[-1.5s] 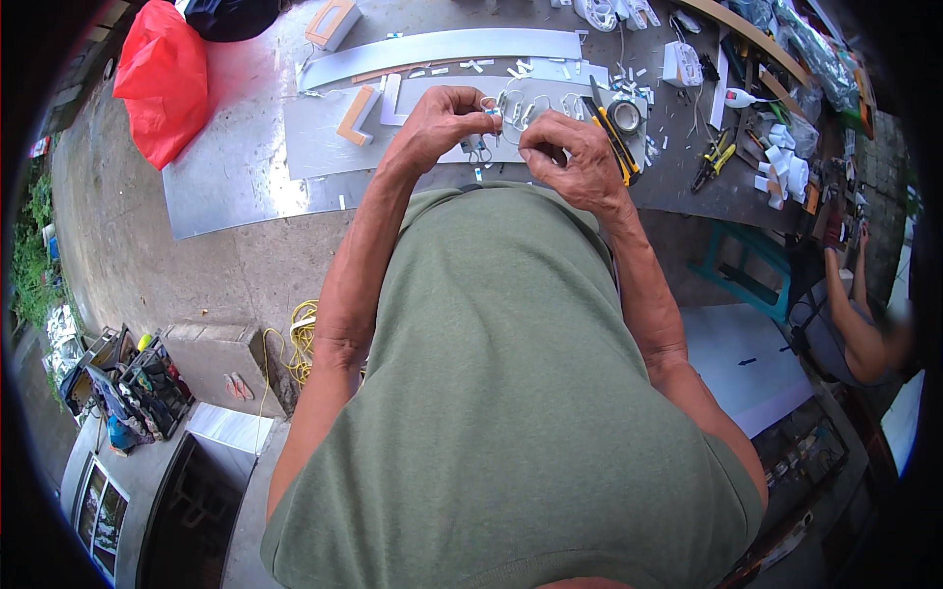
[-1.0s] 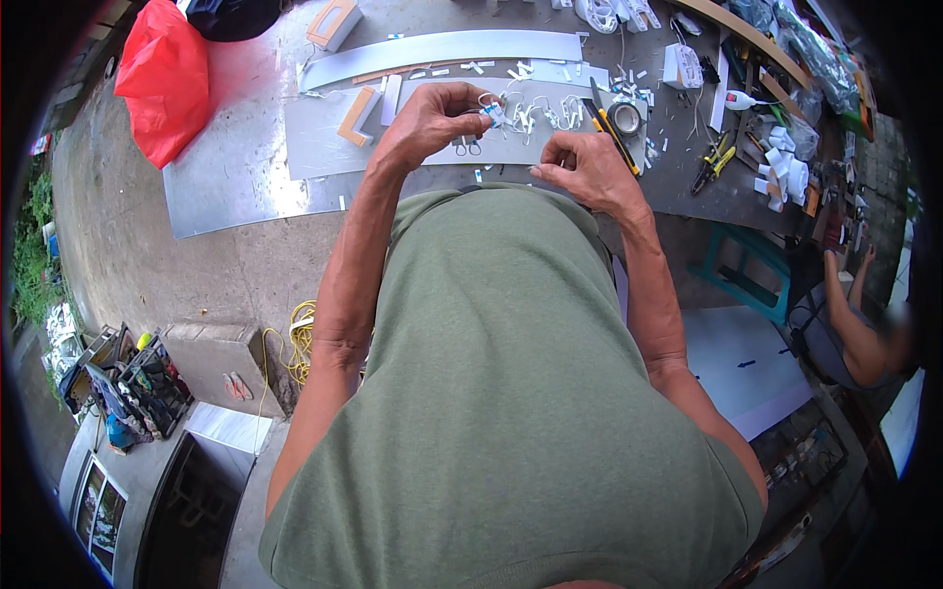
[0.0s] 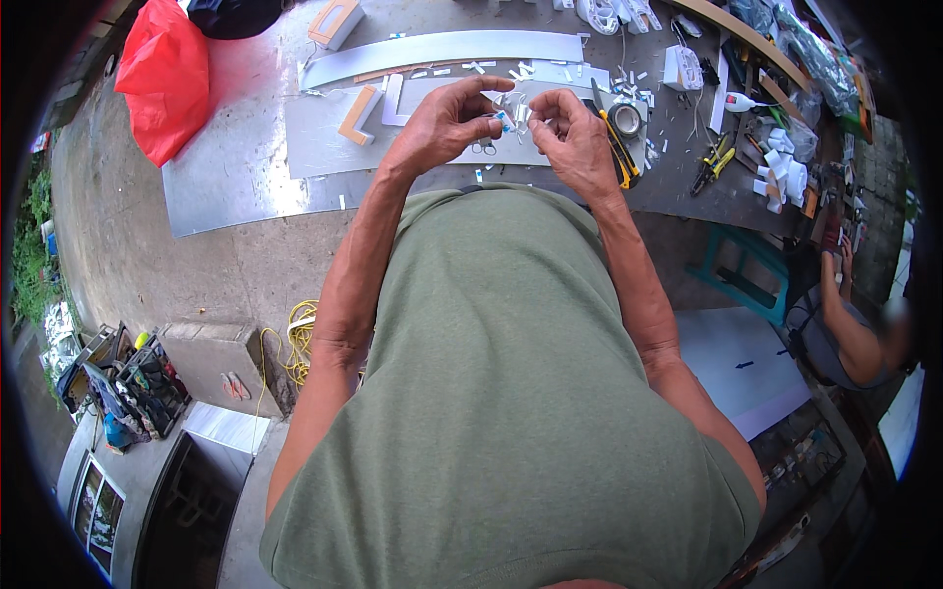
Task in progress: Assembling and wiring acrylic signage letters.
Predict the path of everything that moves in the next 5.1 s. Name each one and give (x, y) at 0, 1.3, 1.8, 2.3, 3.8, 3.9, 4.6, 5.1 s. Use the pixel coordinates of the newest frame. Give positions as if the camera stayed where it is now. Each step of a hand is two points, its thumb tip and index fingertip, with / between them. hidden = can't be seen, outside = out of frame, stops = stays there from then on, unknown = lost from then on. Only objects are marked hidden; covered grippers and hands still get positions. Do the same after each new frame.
left hand: (507, 130)/(512, 87) (514, 136)/(520, 90) (500, 135)/(503, 99) (499, 148)/(503, 117) (504, 147)/(495, 144) (507, 142)/(500, 138) (500, 137)/(503, 128) (496, 139)/(501, 121)
right hand: (529, 120)/(529, 115) (528, 129)/(523, 134) (550, 121)/(547, 124) (551, 115)/(543, 123) (517, 146)/(519, 143) (521, 140)/(520, 140) (535, 130)/(532, 128) (540, 127)/(539, 127)

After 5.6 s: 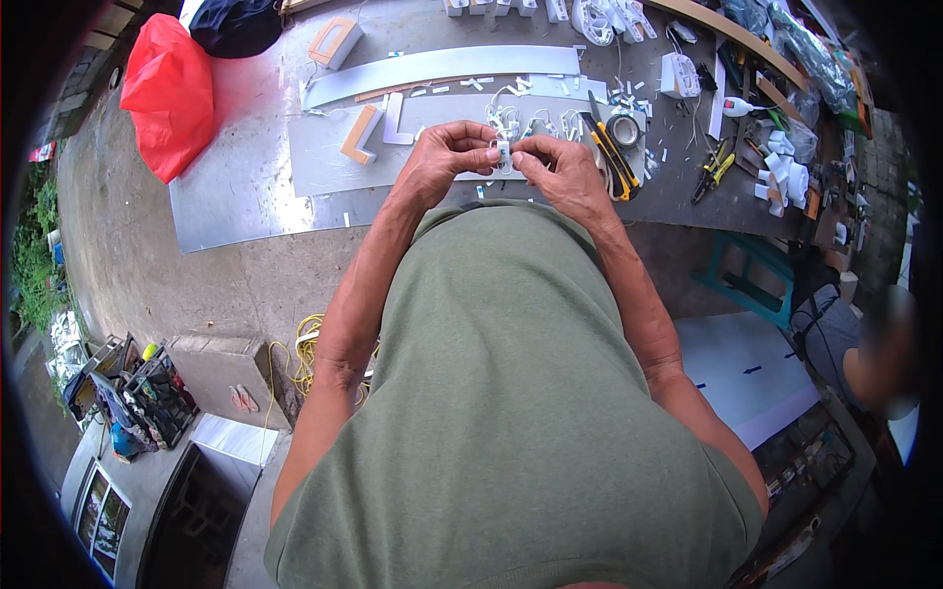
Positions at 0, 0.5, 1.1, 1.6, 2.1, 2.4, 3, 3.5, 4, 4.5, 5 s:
string of white LED modules: (511, 128) (511, 130) (510, 128) (511, 129) (517, 123) (531, 123) (538, 126) (527, 126) (531, 133) (525, 135) (520, 134)
left hand: (496, 154)/(495, 139) (503, 156)/(499, 151) (502, 151)/(496, 149) (505, 153)/(502, 153) (505, 151)/(504, 153) (490, 156)/(491, 154) (496, 164)/(500, 158) (486, 143)/(486, 151) (478, 121)/(476, 139) (485, 118)/(479, 137) (486, 116)/(485, 132)
right hand: (518, 158)/(517, 151) (515, 154)/(513, 151) (512, 152)/(515, 151) (515, 151)/(514, 156) (520, 149)/(515, 155) (512, 153)/(508, 158) (498, 155)/(501, 158) (542, 150)/(544, 153) (627, 248)/(612, 254) (604, 427)/(597, 423) (599, 521)/(590, 518)

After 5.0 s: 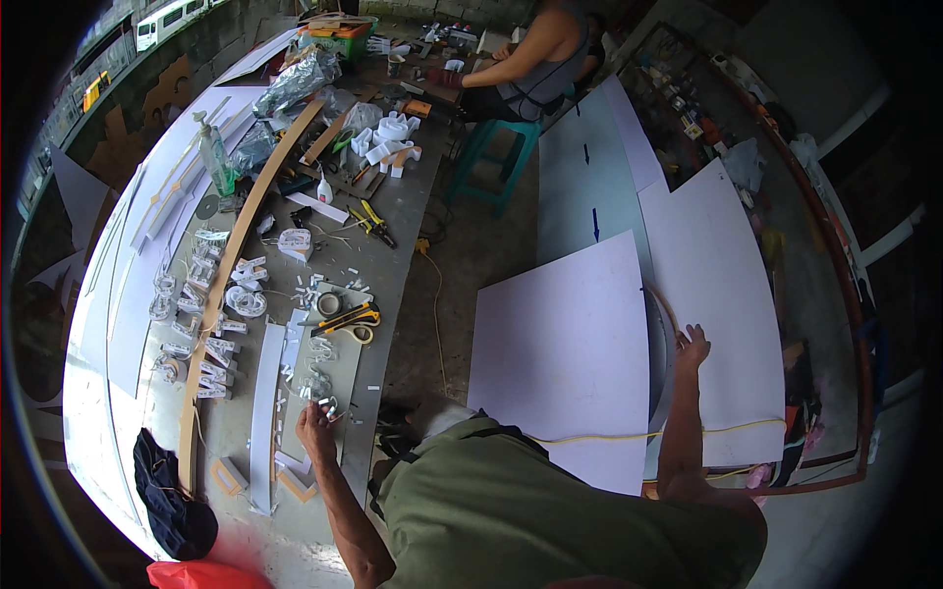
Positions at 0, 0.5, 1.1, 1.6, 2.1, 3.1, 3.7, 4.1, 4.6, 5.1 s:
left hand: (307, 402)/(320, 406) (306, 401)/(319, 407) (317, 400)/(327, 405) (327, 410)/(325, 415) (397, 511)/(395, 517) (382, 459)/(377, 461) (406, 439)/(400, 441) (411, 430)/(402, 432) (427, 490)/(418, 497) (326, 430)/(310, 425)
right hand: (697, 326)/(698, 332) (754, 357)/(749, 355) (647, 259)/(645, 245) (459, 393)/(460, 392) (539, 384)/(544, 393) (531, 401)/(536, 405) (534, 394)/(540, 400) (539, 394)/(550, 397) (530, 378)/(543, 376) (399, 319)/(403, 324)

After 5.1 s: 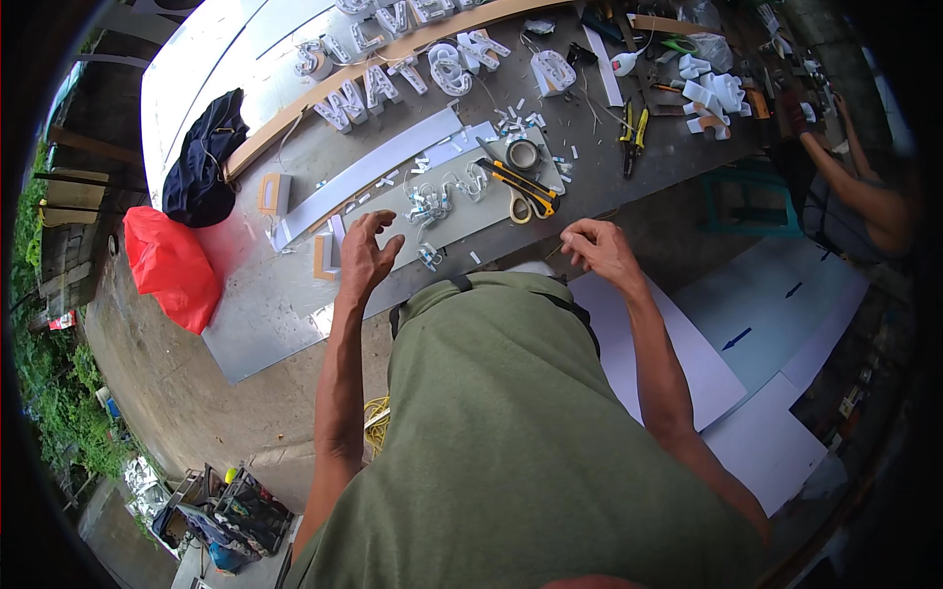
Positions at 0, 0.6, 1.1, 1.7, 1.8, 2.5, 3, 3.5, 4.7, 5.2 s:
string of white LED modules: (432, 206) (458, 186) (423, 210) (425, 211) (422, 207) (401, 202) (390, 193) (398, 192) (415, 176) (424, 175)
left hand: (401, 240)/(393, 222) (449, 204)/(448, 191) (398, 220)/(386, 204) (391, 213)/(383, 216) (380, 216)/(375, 217) (328, 211)/(330, 210) (306, 205)/(309, 202) (353, 229)/(355, 212) (422, 215)/(430, 209) (425, 233)/(426, 228)
right hand: (566, 239)/(563, 243) (522, 173)/(518, 155) (490, 166)/(487, 160) (493, 174)/(486, 167) (504, 176)/(497, 166) (470, 179)/(477, 179) (494, 166)/(498, 158) (412, 267)/(408, 262) (430, 225)/(434, 220) (444, 234)/(446, 231)

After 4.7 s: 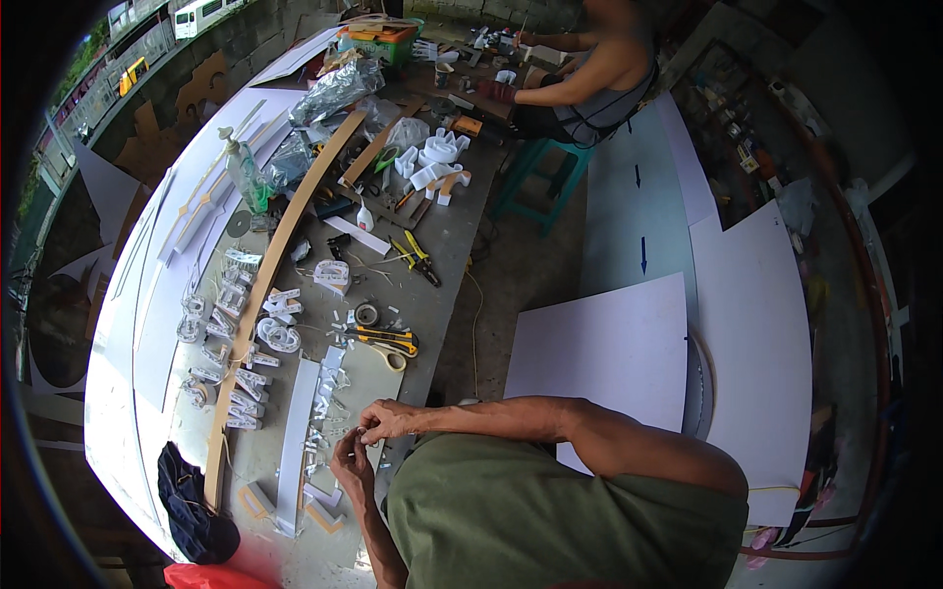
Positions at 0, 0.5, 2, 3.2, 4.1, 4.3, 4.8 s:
left hand: (354, 439)/(355, 430) (365, 447)/(363, 444) (367, 423)/(365, 423) (346, 409)/(337, 403) (355, 415)/(353, 415) (358, 414)/(355, 413) (348, 414)/(343, 409)
right hand: (364, 440)/(364, 435) (377, 437)/(377, 435) (372, 418)/(373, 411) (337, 396)/(335, 395) (351, 406)/(348, 403) stops

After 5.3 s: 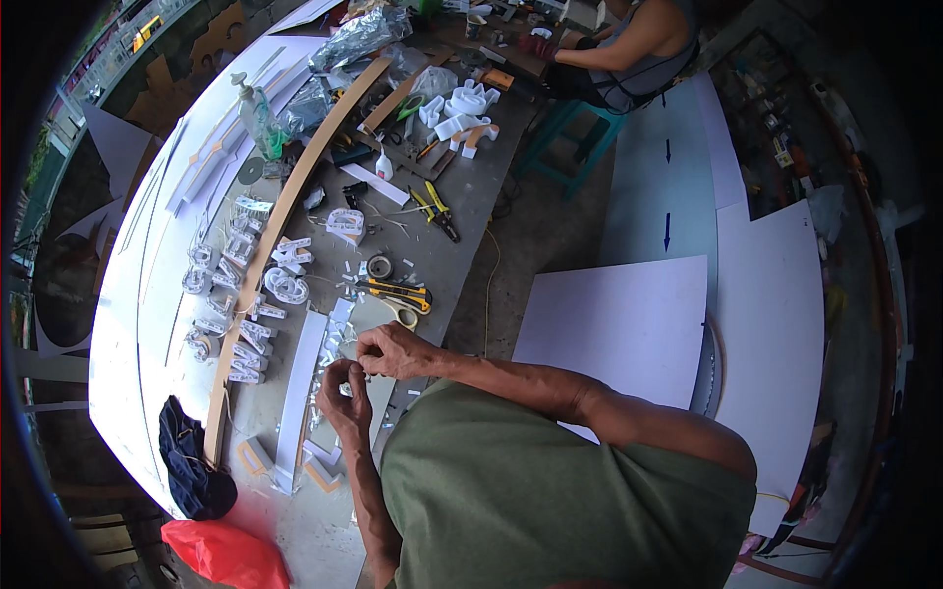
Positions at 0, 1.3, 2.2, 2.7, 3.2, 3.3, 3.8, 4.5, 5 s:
string of white LED modules: (330, 358) (307, 385) (301, 392) (306, 387) (315, 395) (311, 405) (307, 416) (332, 378) (340, 374)
left hand: (352, 362)/(350, 362) (345, 378)/(334, 354) (367, 379)/(353, 373) (381, 387)/(369, 382) (341, 466)/(342, 464) (319, 487)/(321, 482) (294, 521)/(295, 516) (366, 443)/(363, 440) (379, 449)/(376, 450)
right hand: (362, 359)/(366, 357) (375, 360)/(371, 364) (378, 369)/(369, 366) (383, 365)/(375, 361) (377, 329)/(376, 326) (365, 340)/(362, 338) (359, 349)/(357, 347) (358, 315)/(364, 302) (369, 274)/(360, 265)

